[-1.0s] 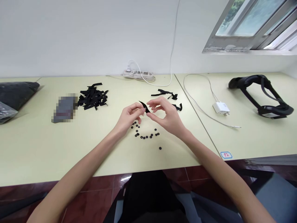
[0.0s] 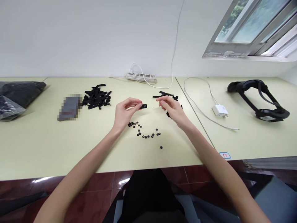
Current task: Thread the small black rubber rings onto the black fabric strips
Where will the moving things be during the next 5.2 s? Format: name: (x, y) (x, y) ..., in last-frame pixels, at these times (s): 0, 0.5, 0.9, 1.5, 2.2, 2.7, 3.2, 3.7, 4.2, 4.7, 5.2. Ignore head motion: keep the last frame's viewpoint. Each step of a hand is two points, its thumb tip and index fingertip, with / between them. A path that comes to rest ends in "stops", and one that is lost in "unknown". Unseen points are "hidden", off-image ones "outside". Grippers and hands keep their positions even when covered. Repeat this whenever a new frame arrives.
black fabric strip: hidden hidden (170, 107) (155, 115) (139, 104) (146, 109) (150, 110) (152, 111) (149, 112) (152, 115) (152, 117)
small black rubber ring: (148, 136) (148, 136) (148, 136) (148, 136) (146, 137) (151, 110) (151, 108) (152, 110) hidden hidden hidden
small black rubber ring: (157, 134) (157, 134) (157, 134) (157, 134) (157, 134) (157, 134) (157, 134) (157, 134) (157, 134) (158, 134) (159, 127)
left hand: (145, 105)/(141, 105) (98, 89)/(101, 97) (112, 93)/(124, 100) (157, 119)/(155, 120) (143, 103)/(134, 105) (150, 112)/(148, 108) (152, 115)/(153, 105) (153, 114)/(154, 103) (150, 111)/(147, 113) (152, 115)/(150, 116) (150, 116)/(152, 116)
right hand: (160, 101)/(156, 102) (168, 106)/(167, 107) (166, 107)/(168, 110) (151, 109)/(153, 111) (146, 139)/(147, 139) (151, 109)/(152, 112) (151, 110)/(151, 110) (150, 109)/(152, 108) (151, 112)/(152, 112) (161, 134)/(161, 137) (159, 127)/(160, 130)

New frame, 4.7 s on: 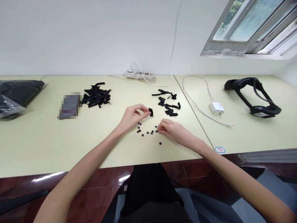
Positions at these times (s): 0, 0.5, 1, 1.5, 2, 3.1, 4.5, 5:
black fabric strip: (151, 112) (151, 114) (148, 110) (150, 110) (149, 110) (146, 107) (147, 108) (149, 106)
small black rubber ring: (157, 131) (158, 124) (148, 106) hidden hidden hidden hidden hidden
left hand: (151, 112)/(149, 114) (149, 113)/(151, 113) (145, 109)/(147, 109) (147, 110)/(148, 110) (147, 109)/(147, 109) (149, 107)/(147, 113) (150, 107)/(146, 107) (149, 106)/(144, 105)
right hand: (160, 130)/(160, 133) (158, 124)/(159, 126) (151, 106)/(148, 108) (151, 107)/(148, 107) (152, 109)/(147, 108) (149, 111)/(148, 108) (152, 106)/(153, 106) (151, 106)/(153, 106)

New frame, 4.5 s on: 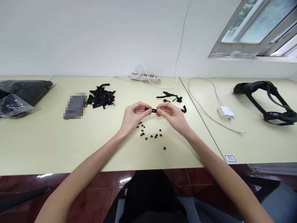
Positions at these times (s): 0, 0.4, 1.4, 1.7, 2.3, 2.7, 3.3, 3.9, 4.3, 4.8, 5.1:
black fabric strip: (152, 110) (154, 108) (105, 92) hidden hidden hidden hidden hidden hidden hidden hidden
black fabric strip: hidden hidden hidden (168, 103) (157, 106) (146, 106) (147, 107) (149, 110) (151, 111) (154, 112) (155, 113)
left hand: (155, 110)/(151, 109) (154, 109)/(149, 108) (111, 94)/(104, 87) (115, 94)/(109, 87) (152, 111)/(155, 106) (149, 105)/(144, 105) (151, 110)/(151, 103) (153, 112)/(155, 101) (154, 113)/(156, 101) (157, 115)/(159, 102) (158, 117)/(160, 102)
right hand: (158, 109)/(158, 109) (157, 109)/(158, 109) (167, 105)/(166, 102) (169, 102)/(167, 103) (160, 107)/(158, 112) (153, 120)/(151, 122) (149, 116)/(150, 120) (156, 109)/(155, 111) (155, 109)/(154, 110) (155, 110)/(156, 111) (154, 110)/(158, 109)

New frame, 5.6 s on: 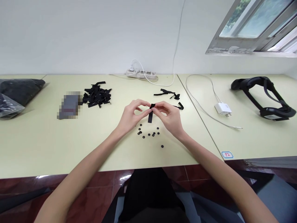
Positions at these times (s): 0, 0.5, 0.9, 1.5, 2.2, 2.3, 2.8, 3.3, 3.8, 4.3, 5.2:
black fabric strip: (151, 113) (145, 105) (145, 103) (146, 111) (151, 112) (151, 113) (153, 113) (152, 108) (152, 109) (155, 112) (102, 95)
small black rubber ring: (153, 135) (153, 135) (152, 135) (153, 118) (153, 111) (153, 111) hidden hidden hidden hidden hidden
left hand: (152, 110)/(152, 105) (146, 104)/(144, 106) (146, 102)/(142, 104) (148, 107)/(145, 108) (154, 110)/(150, 112) (153, 110)/(150, 111) (155, 110)/(151, 112) (152, 106)/(151, 113) (152, 107)/(149, 112) (151, 110)/(153, 109) (105, 90)/(105, 96)
right hand: (153, 108)/(153, 109) (150, 125)/(151, 127) (150, 134)/(152, 137) (152, 118)/(153, 119) (154, 110)/(153, 110) (154, 111)/(152, 110) (154, 110)/(152, 109) (153, 111)/(151, 109) (153, 108)/(153, 108) (154, 108)/(155, 107) (166, 107)/(161, 105)

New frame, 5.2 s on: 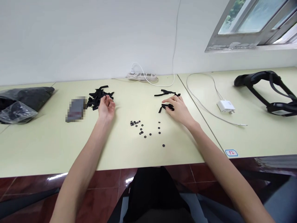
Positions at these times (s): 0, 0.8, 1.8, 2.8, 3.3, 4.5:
black fabric strip: (165, 107) (152, 113) (150, 114) (151, 116) (151, 113) (148, 111)
left hand: (107, 94)/(108, 99) (153, 112)/(150, 113) (151, 110)/(148, 109) (154, 111)/(149, 112) (155, 112)/(151, 113) (150, 111)/(147, 113)
right hand: (166, 107)/(162, 105) (151, 112)/(153, 111) (154, 111)/(154, 111) (150, 113)/(153, 111) (150, 113)/(155, 111) (145, 136)/(146, 139)

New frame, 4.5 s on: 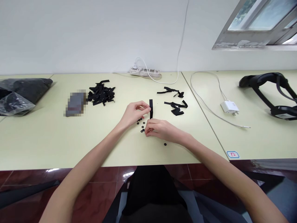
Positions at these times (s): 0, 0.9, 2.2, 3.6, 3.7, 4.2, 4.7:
black fabric strip: (151, 109) (155, 111) (155, 104) (154, 105) (155, 106) (148, 98) hidden
small black rubber ring: (146, 134) (155, 109) hidden hidden hidden hidden hidden
left hand: (153, 109)/(150, 111) (158, 110)/(155, 112) (159, 108)/(154, 111) (155, 105)/(152, 105) (155, 106)/(152, 105) (144, 98)/(140, 97) (94, 84)/(95, 93)
right hand: (147, 134)/(147, 137) (153, 108)/(156, 113) (157, 108)/(159, 108) (159, 104)/(157, 106) (157, 106)/(157, 109) (160, 104)/(159, 109) (182, 102)/(180, 103)

